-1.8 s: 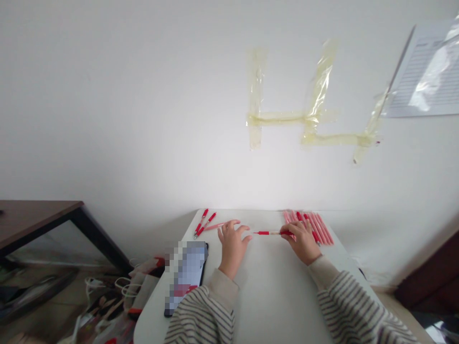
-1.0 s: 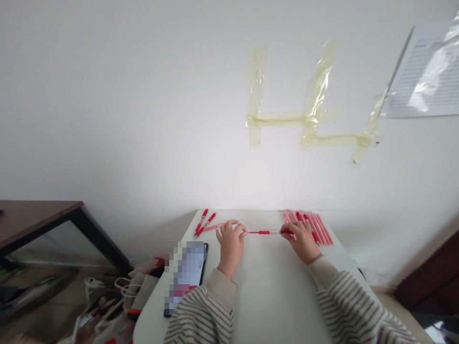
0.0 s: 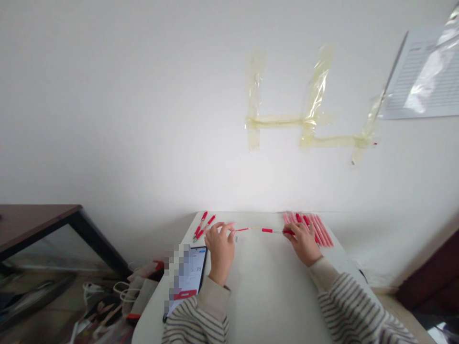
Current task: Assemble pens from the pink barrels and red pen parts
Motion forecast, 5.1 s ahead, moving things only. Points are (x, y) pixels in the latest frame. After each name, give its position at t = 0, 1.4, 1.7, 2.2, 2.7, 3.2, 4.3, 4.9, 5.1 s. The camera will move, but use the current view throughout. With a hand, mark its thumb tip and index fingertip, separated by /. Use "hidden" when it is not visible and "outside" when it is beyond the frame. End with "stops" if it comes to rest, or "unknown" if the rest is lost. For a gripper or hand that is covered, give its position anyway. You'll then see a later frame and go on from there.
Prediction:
red rubber pen grip: (268, 230) (266, 231) (266, 232) (266, 233) (261, 241) (260, 246) (228, 232) (225, 240) (226, 241)
clear pen barrel: (275, 231) (273, 232) (273, 232) (273, 233) (269, 240) (268, 244) (269, 238) stops
red pen top with clip: (288, 232) (285, 233) (285, 233) (286, 234) (282, 238) stops
left hand: (230, 233)/(232, 231) (238, 247)/(240, 248) (239, 246)/(239, 247) (240, 246)/(239, 245) (249, 247)/(248, 239) (254, 250)/(255, 243) (226, 235)/(226, 232) (223, 242)/(225, 239) (224, 243)/(225, 240)
right hand: (285, 233)/(284, 232) (285, 233)/(283, 233) (284, 233)/(282, 234) (284, 234)/(282, 234) (281, 238)/(279, 238) (279, 241)/(277, 242) (281, 238)/(279, 238) stops

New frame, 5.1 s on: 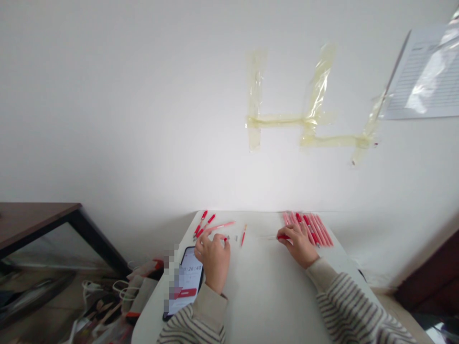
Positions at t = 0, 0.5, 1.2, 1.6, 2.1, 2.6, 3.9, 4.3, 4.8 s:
clear pen barrel: (268, 237) (269, 237) (263, 246) (262, 246) (261, 245) stops
red pen top with clip: (282, 237) (282, 237) (278, 243) stops
left hand: (223, 242)/(224, 239) (225, 242)/(224, 236) (255, 250)/(255, 247) (253, 248)/(254, 250) (249, 244)/(254, 249) (247, 244)/(254, 248) (250, 242)/(251, 242) stops
right hand: (280, 237)/(279, 238) (281, 237)/(279, 238) (275, 243)/(272, 242) (273, 243)/(269, 242) (272, 242)/(267, 241) (274, 239)/(269, 240) (273, 242)/(273, 243) (273, 243)/(271, 236) (273, 242)/(271, 239)

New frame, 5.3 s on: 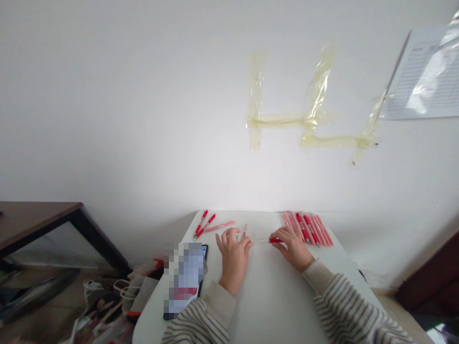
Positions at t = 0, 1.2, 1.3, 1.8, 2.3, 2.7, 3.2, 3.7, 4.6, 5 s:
clear pen barrel: (260, 241) (259, 242) (259, 241) (259, 241) (258, 239) (253, 237) (243, 234) (231, 230) stops
left hand: (250, 243)/(251, 243) (249, 244)/(251, 242) (249, 244)/(251, 242) (249, 244)/(251, 243) (248, 244)/(250, 241) (244, 243)/(246, 238) (241, 235)/(238, 239) (225, 230)/(224, 230) (229, 231)/(227, 233) (233, 234)/(231, 234)

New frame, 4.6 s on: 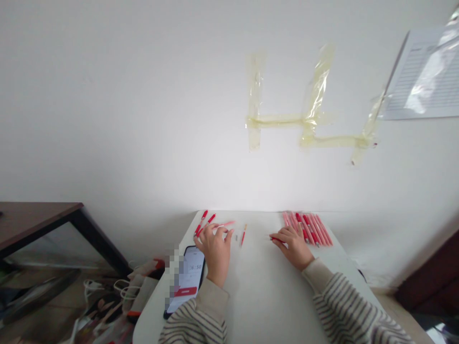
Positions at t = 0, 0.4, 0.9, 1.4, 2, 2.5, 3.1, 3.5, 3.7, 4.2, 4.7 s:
left hand: (229, 231)/(227, 233) (233, 233)/(231, 234) (234, 227)/(234, 225) (235, 227)/(234, 224) (236, 227)/(234, 225) (236, 228)/(234, 224) (247, 233)/(247, 226) (261, 246)/(262, 240) (259, 244)/(260, 240) stops

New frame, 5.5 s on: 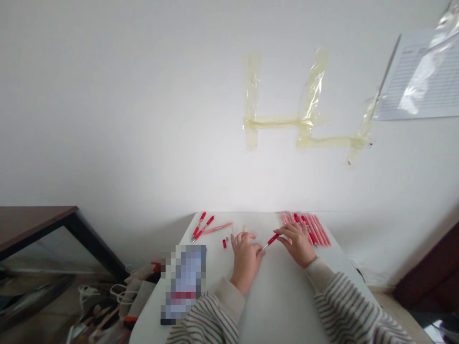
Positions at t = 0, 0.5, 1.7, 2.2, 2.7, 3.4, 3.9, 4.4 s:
red pen top with clip: (273, 239) (272, 239) (278, 234) (271, 244) (273, 248) (273, 246) (273, 237) hidden
small red pen plunger: hidden (263, 248) (256, 241) (257, 240) (258, 241) (255, 240) (257, 241) (263, 244)
left hand: (264, 253)/(264, 252) (263, 252)/(263, 250) (255, 243)/(255, 244) (257, 241)/(256, 244) (257, 241)/(256, 243) (253, 242)/(254, 241) (257, 243)/(258, 243) (263, 245)/(264, 245)
right hand: (277, 236)/(273, 232) (277, 236)/(272, 232) (284, 232)/(281, 231) (278, 239)/(272, 239) (273, 243)/(268, 244) (275, 242)/(268, 243) (276, 236)/(268, 233) (268, 242)/(265, 241)

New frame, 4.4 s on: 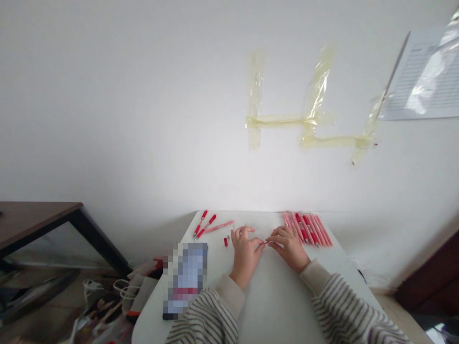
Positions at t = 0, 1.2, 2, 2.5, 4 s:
left hand: (263, 244)/(264, 245) (256, 243)/(255, 244) (253, 244)/(253, 246) (257, 241)/(258, 242) (248, 260)/(253, 259)
right hand: (269, 242)/(265, 241) (271, 234)/(268, 237) (270, 237)/(266, 239) (271, 237)/(266, 240) (283, 254)/(277, 252)

